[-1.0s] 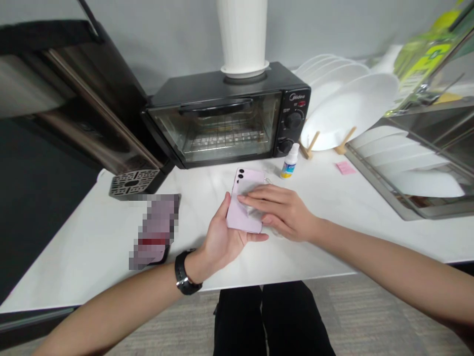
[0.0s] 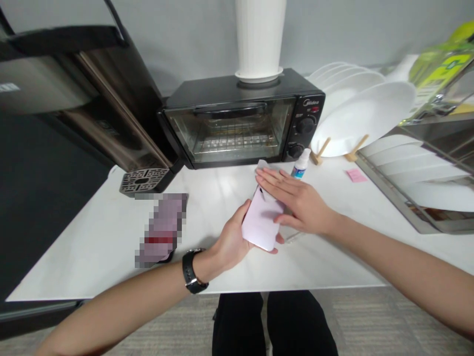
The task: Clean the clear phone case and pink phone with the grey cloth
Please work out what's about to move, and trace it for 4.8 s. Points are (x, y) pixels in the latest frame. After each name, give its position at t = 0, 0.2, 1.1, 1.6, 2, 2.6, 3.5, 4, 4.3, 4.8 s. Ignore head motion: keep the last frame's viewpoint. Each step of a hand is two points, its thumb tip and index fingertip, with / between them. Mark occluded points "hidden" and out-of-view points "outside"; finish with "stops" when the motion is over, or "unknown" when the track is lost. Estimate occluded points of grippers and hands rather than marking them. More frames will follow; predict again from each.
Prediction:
pink phone: (265, 215) (260, 204) (264, 210) (261, 211) (251, 195) (259, 206) (250, 200) (262, 208) (248, 200) (259, 208)
grey cloth: (269, 183) (262, 204) (259, 212) (271, 189) (255, 218) (255, 223) (267, 216) (260, 226) (264, 218) (257, 229)
left hand: (252, 199)/(277, 207) (247, 198)/(270, 201) (255, 206)/(271, 204) (250, 198)/(277, 205) (242, 196)/(267, 197) (251, 201)/(274, 206) (238, 197)/(260, 194) (251, 204)/(269, 204) (239, 196)/(258, 193) (249, 204)/(267, 206)
right hand: (267, 227)/(252, 183) (261, 265)/(237, 225) (263, 270)/(236, 228) (264, 237)/(250, 187) (270, 279)/(241, 235) (268, 289)/(238, 232) (265, 265)/(242, 218) (265, 290)/(238, 229) (265, 264)/(243, 216) (264, 288)/(237, 226)

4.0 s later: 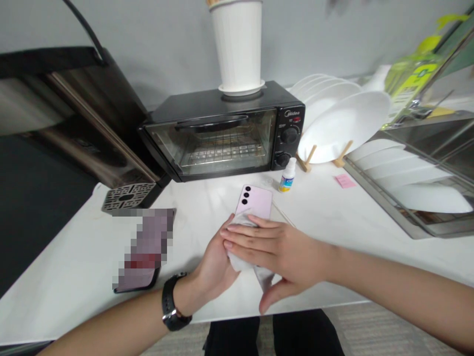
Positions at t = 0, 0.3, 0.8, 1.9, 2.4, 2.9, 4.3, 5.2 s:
pink phone: (250, 222) (237, 213) (248, 221) hidden (249, 236) (246, 221) (251, 233) (244, 218)
grey cloth: (249, 242) (252, 233) (246, 245) (245, 234) (254, 214) (266, 204) (261, 206) (251, 243)
left hand: (240, 217)/(258, 217) (228, 209)/(247, 205) (238, 217)/(257, 219) unknown
right hand: (255, 316)/(225, 247) (255, 286)/(230, 232) (254, 314)/(224, 244) (254, 285)/(227, 240) (252, 258)/(234, 207) (258, 239)/(245, 196) (256, 245)/(240, 198) (261, 285)/(230, 254)

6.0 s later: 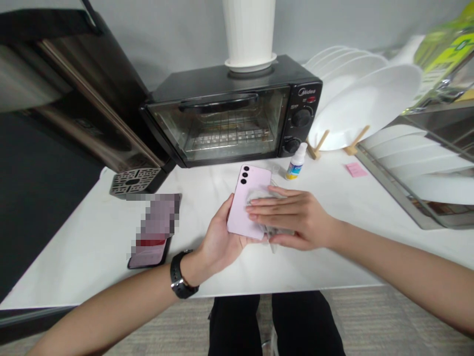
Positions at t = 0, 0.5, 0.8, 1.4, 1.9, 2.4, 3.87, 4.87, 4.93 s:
pink phone: (249, 203) (251, 204) (256, 211) (254, 213) (243, 200) (250, 204) (242, 197) (248, 200) (248, 200)
grey cloth: (264, 214) (253, 225) (271, 194) (269, 197) (263, 214) (255, 229) (258, 205) (254, 230) (254, 226)
left hand: (236, 200)/(259, 197) (237, 201)/(260, 201) (241, 202)/(265, 201) (241, 201)/(263, 199) (233, 198)/(254, 192) (234, 202)/(259, 199) (228, 196)/(251, 188) unknown
right hand: (267, 241)/(242, 221) (262, 271)/(230, 233) (260, 226)/(249, 180) (259, 230)/(248, 182) (259, 250)/(239, 200) (263, 282)/(230, 229) (256, 243)/(240, 196) (259, 281)/(233, 227) (260, 279)/(233, 232)

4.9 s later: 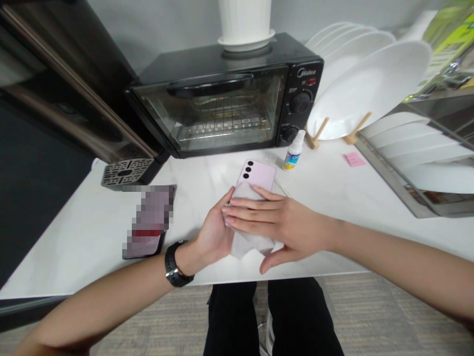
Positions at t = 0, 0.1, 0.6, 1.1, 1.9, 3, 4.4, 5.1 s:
pink phone: (243, 190) (244, 190) (252, 194) (257, 202) hidden (251, 204) (253, 206) (251, 203)
grey cloth: (249, 220) (249, 216) (251, 215) (251, 207) (247, 210) (254, 196) (256, 194) (262, 195)
right hand: (253, 269)/(228, 216) (254, 267)/(227, 222) (252, 267)/(225, 216) (249, 250)/(226, 199) (251, 264)/(221, 229) (251, 237)/(235, 184) (250, 226)/(238, 175) (257, 211)/(239, 182)

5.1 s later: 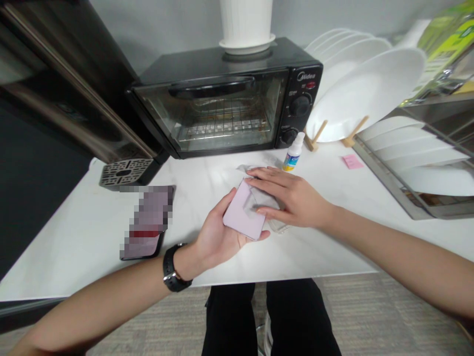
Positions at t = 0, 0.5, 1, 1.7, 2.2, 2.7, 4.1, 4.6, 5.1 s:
pink phone: (250, 205) (251, 205) (251, 206) (251, 207) (251, 210) (251, 209) (246, 198) (244, 196) (240, 194)
left hand: (236, 193)/(256, 190) (238, 192)/(258, 190) (239, 192)/(262, 193) (238, 191)/(261, 195) (239, 194)/(266, 198) (238, 194)/(264, 198) (232, 192)/(251, 190) (230, 194)/(253, 178) (227, 195)/(249, 176)
right hand: (257, 213)/(239, 184) (258, 211)/(241, 186) (262, 207)/(247, 185) (264, 212)/(246, 191) (264, 206)/(248, 188) (262, 203)/(249, 189) (262, 210)/(242, 199) (262, 209)/(239, 200) (257, 226)/(235, 208)

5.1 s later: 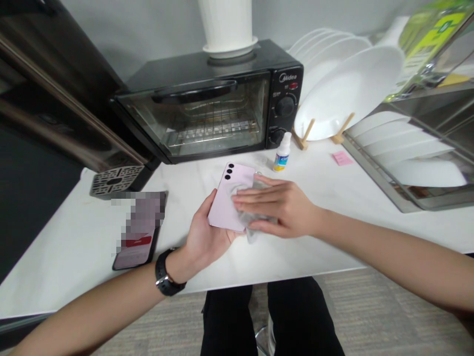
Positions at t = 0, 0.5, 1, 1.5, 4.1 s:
pink phone: (232, 197) (231, 193) (239, 209) stops
grey cloth: (251, 206) (246, 218) (248, 185) (246, 197) (249, 196)
left hand: (219, 198)/(239, 178) (218, 192)/(238, 187) (232, 194)/(251, 206) (242, 207)/(244, 210) (243, 206)/(243, 213)
right hand: (248, 228)/(225, 211) (247, 248)/(219, 230) (250, 212)/(236, 165) (249, 223)/(225, 195) (247, 232)/(223, 199)

